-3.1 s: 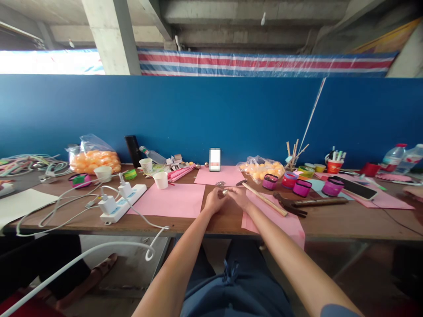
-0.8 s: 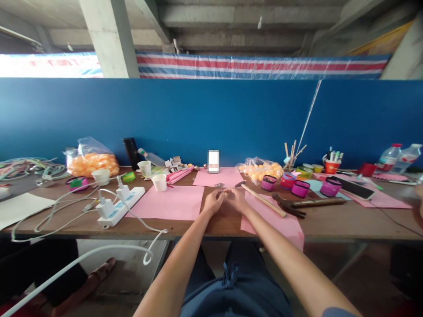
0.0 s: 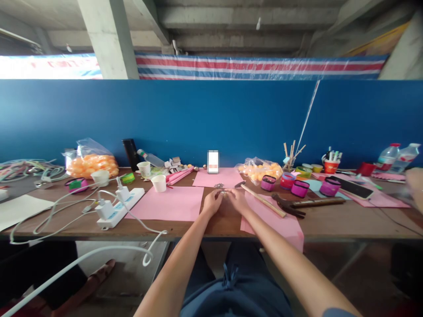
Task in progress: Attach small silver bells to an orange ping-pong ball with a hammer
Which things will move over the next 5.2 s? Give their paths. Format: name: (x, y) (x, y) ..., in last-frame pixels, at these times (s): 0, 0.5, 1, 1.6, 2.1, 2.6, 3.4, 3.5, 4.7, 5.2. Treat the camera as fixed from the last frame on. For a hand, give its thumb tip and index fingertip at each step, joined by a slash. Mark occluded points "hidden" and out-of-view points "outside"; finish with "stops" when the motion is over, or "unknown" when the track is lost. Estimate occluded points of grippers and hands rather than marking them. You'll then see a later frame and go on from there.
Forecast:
right hand: (229, 192)/(225, 190) (228, 194)/(224, 192) (227, 195)/(224, 195) (228, 194)/(224, 192) (225, 196)/(223, 193) (224, 197)/(223, 193) (225, 196)/(223, 190) (224, 196)/(223, 190) (232, 190)/(231, 186) (259, 196)/(257, 198)

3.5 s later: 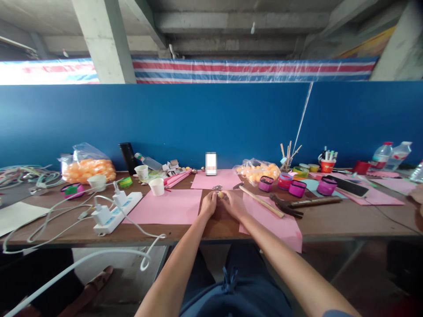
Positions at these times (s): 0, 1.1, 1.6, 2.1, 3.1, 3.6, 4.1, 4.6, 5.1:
small hammer with light wooden handle: (258, 199) (258, 199) (254, 197) (240, 199) (236, 200) (236, 195) (238, 197) (237, 200) (240, 200)
right hand: (223, 198)/(221, 192) (230, 192)/(229, 188) (257, 198)/(256, 199) (246, 199)/(241, 197) (240, 200)/(234, 199) (242, 196)/(234, 192) (242, 198)/(235, 195) (241, 200)/(236, 201) (240, 199)/(236, 199)

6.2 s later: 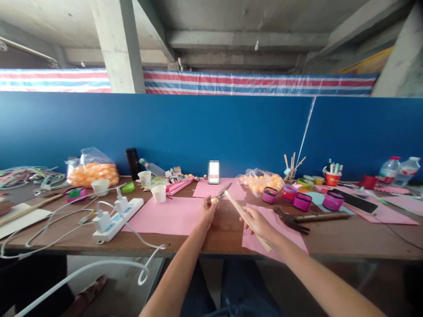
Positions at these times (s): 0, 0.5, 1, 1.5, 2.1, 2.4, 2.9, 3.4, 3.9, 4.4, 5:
small hammer with light wooden handle: (243, 214) (242, 212) (241, 213) (241, 210) (257, 205) (257, 208) (260, 212) stops
left hand: (216, 200)/(211, 196) (221, 203)/(217, 197) (220, 204)/(215, 198) (221, 205)/(217, 198) (221, 204)/(218, 198) (221, 205)/(218, 198) (221, 205)/(218, 198) stops
right hand: (243, 212)/(239, 213) (246, 212)/(239, 211) (245, 214)/(238, 212) (245, 212)/(238, 212) (258, 205)/(255, 204) (259, 206)/(255, 208) (237, 207)/(233, 204) (232, 208)/(230, 208) (234, 204)/(231, 203) stops

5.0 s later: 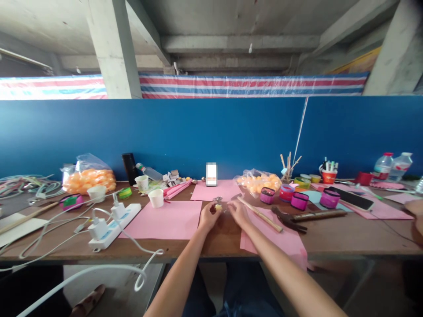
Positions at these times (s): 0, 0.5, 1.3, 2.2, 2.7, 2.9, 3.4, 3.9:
right hand: (230, 206)/(227, 205) (223, 201)/(221, 201) (219, 206)/(218, 207) stops

